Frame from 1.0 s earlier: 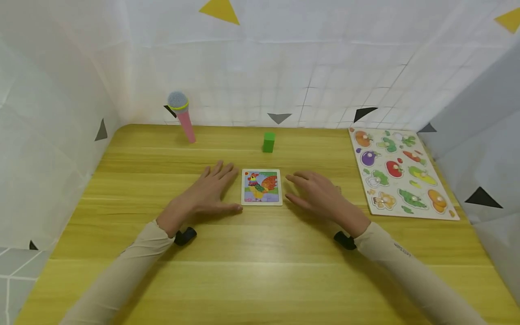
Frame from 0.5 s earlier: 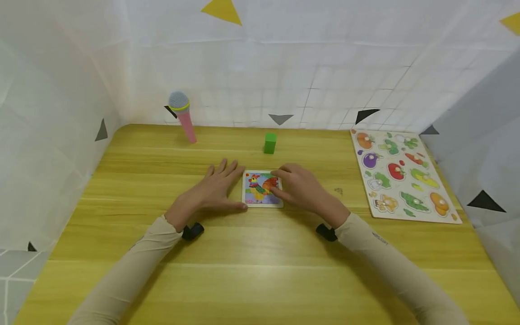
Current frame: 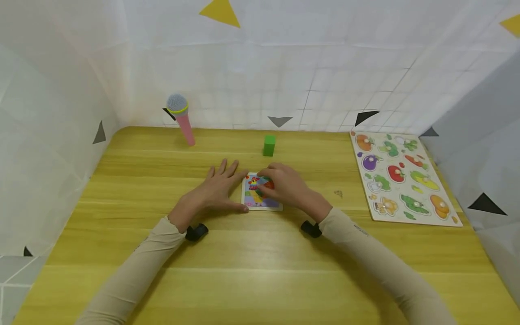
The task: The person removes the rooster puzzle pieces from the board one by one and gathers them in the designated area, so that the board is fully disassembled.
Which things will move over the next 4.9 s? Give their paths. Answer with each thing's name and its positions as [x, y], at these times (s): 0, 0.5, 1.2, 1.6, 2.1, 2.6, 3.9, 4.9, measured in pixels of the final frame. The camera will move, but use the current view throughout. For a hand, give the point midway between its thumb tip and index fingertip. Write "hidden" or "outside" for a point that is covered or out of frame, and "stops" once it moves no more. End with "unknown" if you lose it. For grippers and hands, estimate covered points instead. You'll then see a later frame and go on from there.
rooster head puzzle piece: [252, 181] [252, 181] [250, 174] [250, 173] [250, 174] [251, 171] [261, 173] [274, 173]
right hand: [262, 183] [255, 179] [253, 176] [254, 176] [254, 176] [256, 174] [265, 176] [279, 175]

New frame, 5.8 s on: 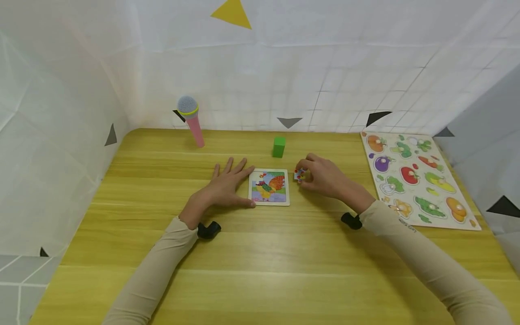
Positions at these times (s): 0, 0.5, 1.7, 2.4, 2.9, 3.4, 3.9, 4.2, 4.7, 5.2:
right hand: [304, 178] [304, 178] [307, 171] [295, 169] [285, 172] [270, 180] [262, 185] [260, 188] [259, 187] [257, 185]

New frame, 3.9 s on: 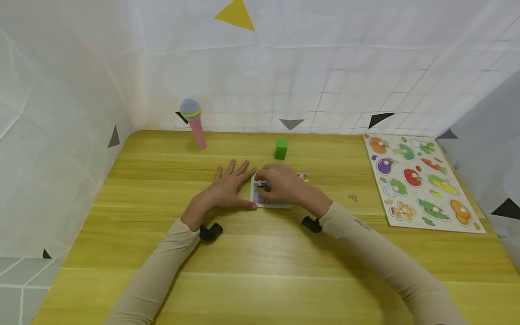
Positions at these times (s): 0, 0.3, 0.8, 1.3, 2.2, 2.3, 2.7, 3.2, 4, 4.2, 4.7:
blue-green rooster chest puzzle piece: [258, 189] [258, 189] [257, 188] [259, 188] [262, 184] [264, 183] [272, 180] [283, 183] [299, 189] [302, 190] [304, 189]
right hand: [264, 187] [263, 190] [261, 189] [260, 187] [265, 188] [267, 187] [276, 184] [286, 189] [302, 194] [306, 195] [308, 196]

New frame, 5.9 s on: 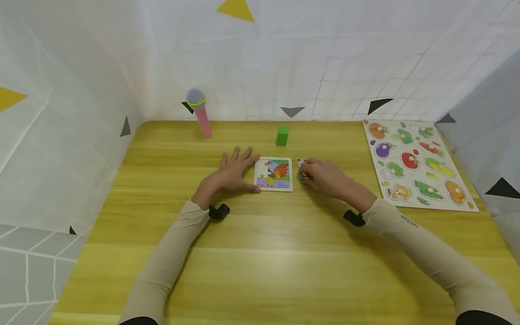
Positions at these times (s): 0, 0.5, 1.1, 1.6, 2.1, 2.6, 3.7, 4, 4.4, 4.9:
right hand: [307, 179] [306, 180] [307, 180] [308, 180] [304, 175] [289, 177] [265, 180] stops

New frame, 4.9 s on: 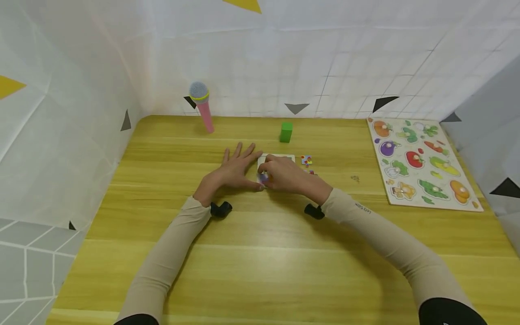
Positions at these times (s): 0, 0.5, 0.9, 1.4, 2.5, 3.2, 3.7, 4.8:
purple corner puzzle piece: [263, 179] [263, 179] [263, 179] [264, 179] [270, 176] [289, 180] [300, 183] [309, 190]
right hand: [266, 179] [267, 181] [267, 182] [267, 181] [273, 181] [290, 186] [302, 187] [313, 192]

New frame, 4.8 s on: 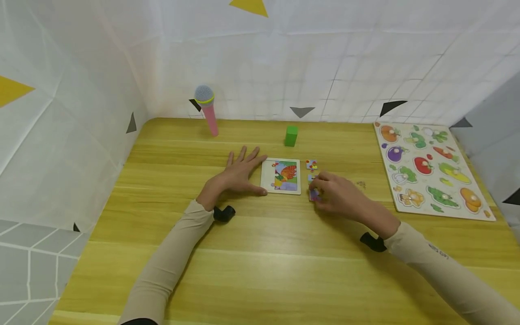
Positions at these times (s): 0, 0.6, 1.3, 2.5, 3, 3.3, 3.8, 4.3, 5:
right hand: [318, 197] [317, 198] [317, 199] [304, 183] [292, 179] [287, 174] [281, 169] stops

